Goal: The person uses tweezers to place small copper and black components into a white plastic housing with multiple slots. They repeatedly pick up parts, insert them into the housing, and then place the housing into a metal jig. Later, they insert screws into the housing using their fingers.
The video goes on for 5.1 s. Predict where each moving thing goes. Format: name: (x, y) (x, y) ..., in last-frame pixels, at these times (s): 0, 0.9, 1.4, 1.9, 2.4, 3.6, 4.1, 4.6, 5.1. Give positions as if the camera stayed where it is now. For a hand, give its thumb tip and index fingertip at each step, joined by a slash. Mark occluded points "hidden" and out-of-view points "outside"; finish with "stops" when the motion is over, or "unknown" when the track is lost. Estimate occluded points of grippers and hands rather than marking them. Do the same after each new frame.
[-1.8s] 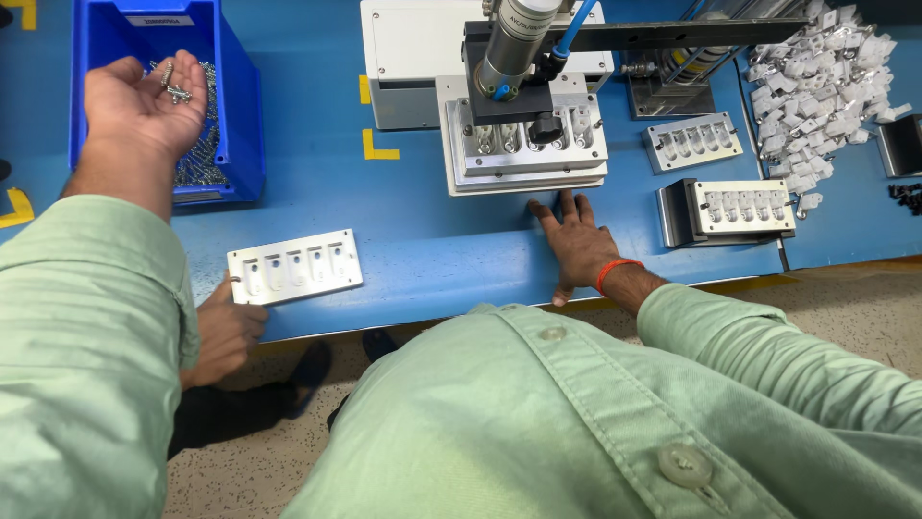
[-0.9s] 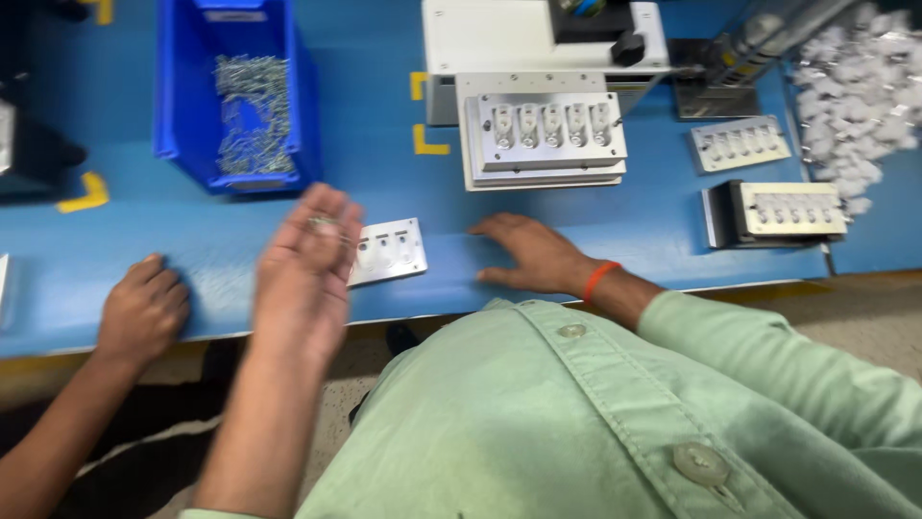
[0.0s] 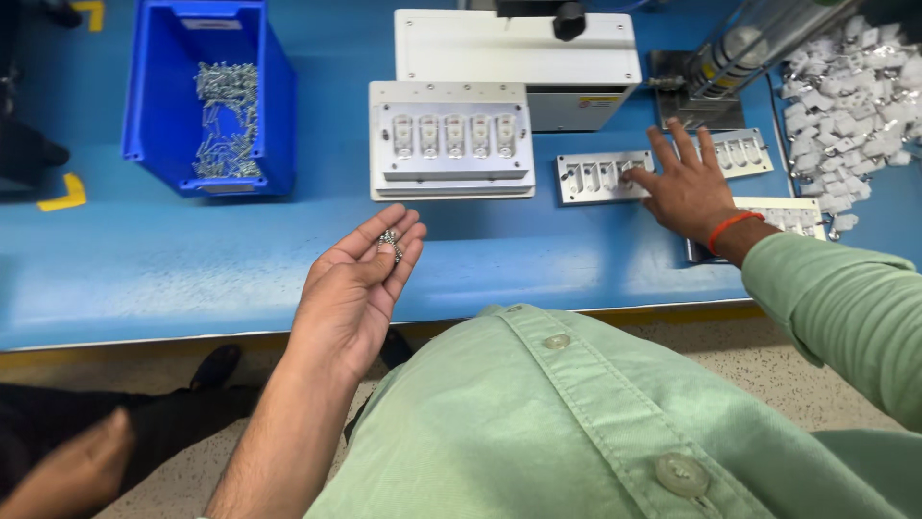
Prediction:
empty five-slot metal plate: (606, 176) (664, 175) stops
handful of silver screws: (390, 242) (449, 211) (458, 232) (452, 247) (437, 255) (408, 222) (417, 216) (463, 207) (431, 207)
left hand: (393, 242)/(405, 211) (471, 222)/(452, 173) (471, 236)/(470, 193) (475, 244)/(468, 217) (458, 241)/(462, 219) (404, 223)/(403, 195) (417, 223)/(418, 194) (466, 220)/(467, 195) (426, 209)/(433, 187)
right hand: (645, 206)/(627, 177) (484, 202)/(468, 175) (474, 226)/(471, 214) (484, 233)/(473, 220) (477, 242)/(459, 223) (464, 92)/(460, 84) (482, 122)/(480, 113) (478, 206)/(470, 191) (507, 141)/(506, 130)

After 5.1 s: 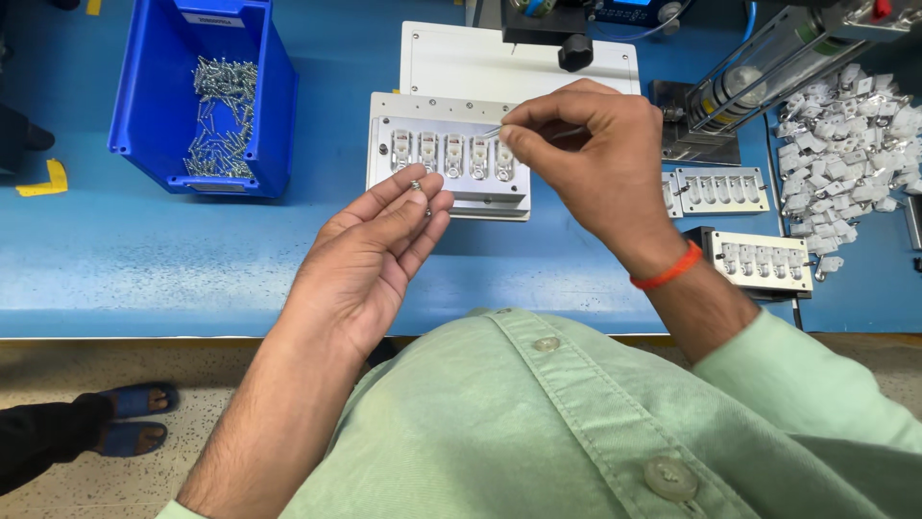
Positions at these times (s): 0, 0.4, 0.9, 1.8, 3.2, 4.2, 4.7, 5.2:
handful of silver screws: (421, 195) (426, 194) (432, 207) (455, 198) (438, 199) (473, 180) (430, 211) (432, 195)
left hand: (416, 196)/(425, 174) (429, 202)/(438, 180) (426, 205)/(433, 184) (443, 197)/(453, 179) (432, 209)/(445, 192) (462, 176)/(476, 183) (424, 217)/(437, 178) (434, 201)/(419, 129)
right hand: (506, 136)/(506, 124) (504, 143)/(502, 133) (523, 140)/(525, 131) (523, 150)/(533, 124) (507, 137)/(510, 126) (487, 182)/(482, 168) (490, 132)/(495, 123) (443, 206)/(438, 185)

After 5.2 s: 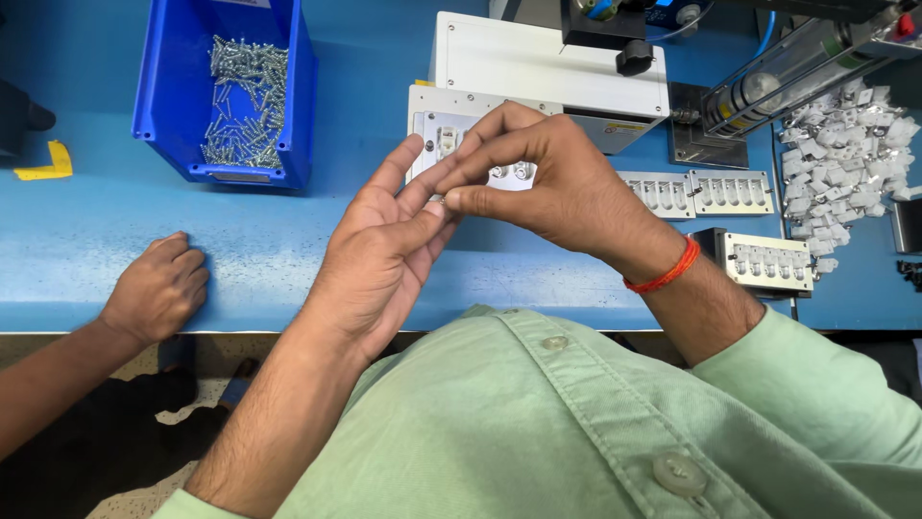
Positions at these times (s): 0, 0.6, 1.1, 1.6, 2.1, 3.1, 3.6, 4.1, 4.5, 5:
metal jig with white housings: (494, 150) (494, 150) (498, 161) (264, 122) (224, 121) (316, 92) stops
metal jig with white housings: (768, 262) (768, 262) hidden hidden hidden (775, 244) (503, 152) (515, 152) stops
left hand: (441, 203)/(422, 136) (356, 264)/(362, 248) (286, 403)/(296, 402) (296, 480)/(307, 470) (318, 499)/(324, 491) (327, 399)/(327, 396) (356, 446)/(359, 441) (339, 449)/(342, 443) (356, 437)/(355, 432) (348, 340)/(350, 349)
right hand: (450, 209)/(444, 189) (458, 141)/(460, 132) (494, 217)/(489, 119) (300, 158)/(295, 93) (236, 164)/(187, 51) (758, 284)/(769, 210) (492, 198)/(501, 127) (587, 195)/(608, 98) (622, 37)/(628, 21) (607, 246)/(602, 211)

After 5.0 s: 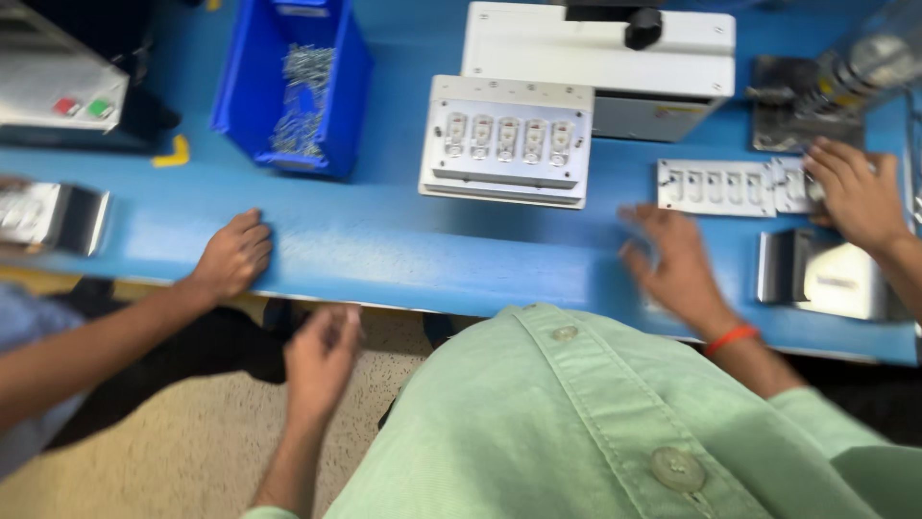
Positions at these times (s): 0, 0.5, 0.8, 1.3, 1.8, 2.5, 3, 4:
handful of silver screws: hidden hidden hidden (326, 86) (318, 79) (447, 155) (513, 197) (498, 237)
left hand: (352, 318)/(357, 327) (344, 109)/(327, 52) (340, 138)/(334, 116) (309, 65)/(335, 72) (304, 60)/(322, 54) (429, 112)/(442, 125) (489, 143)/(520, 170) (504, 216)/(526, 242)
right hand: (626, 253)/(623, 215) (608, 336)/(630, 273) (617, 329)/(638, 271) (619, 333)/(641, 280) unknown

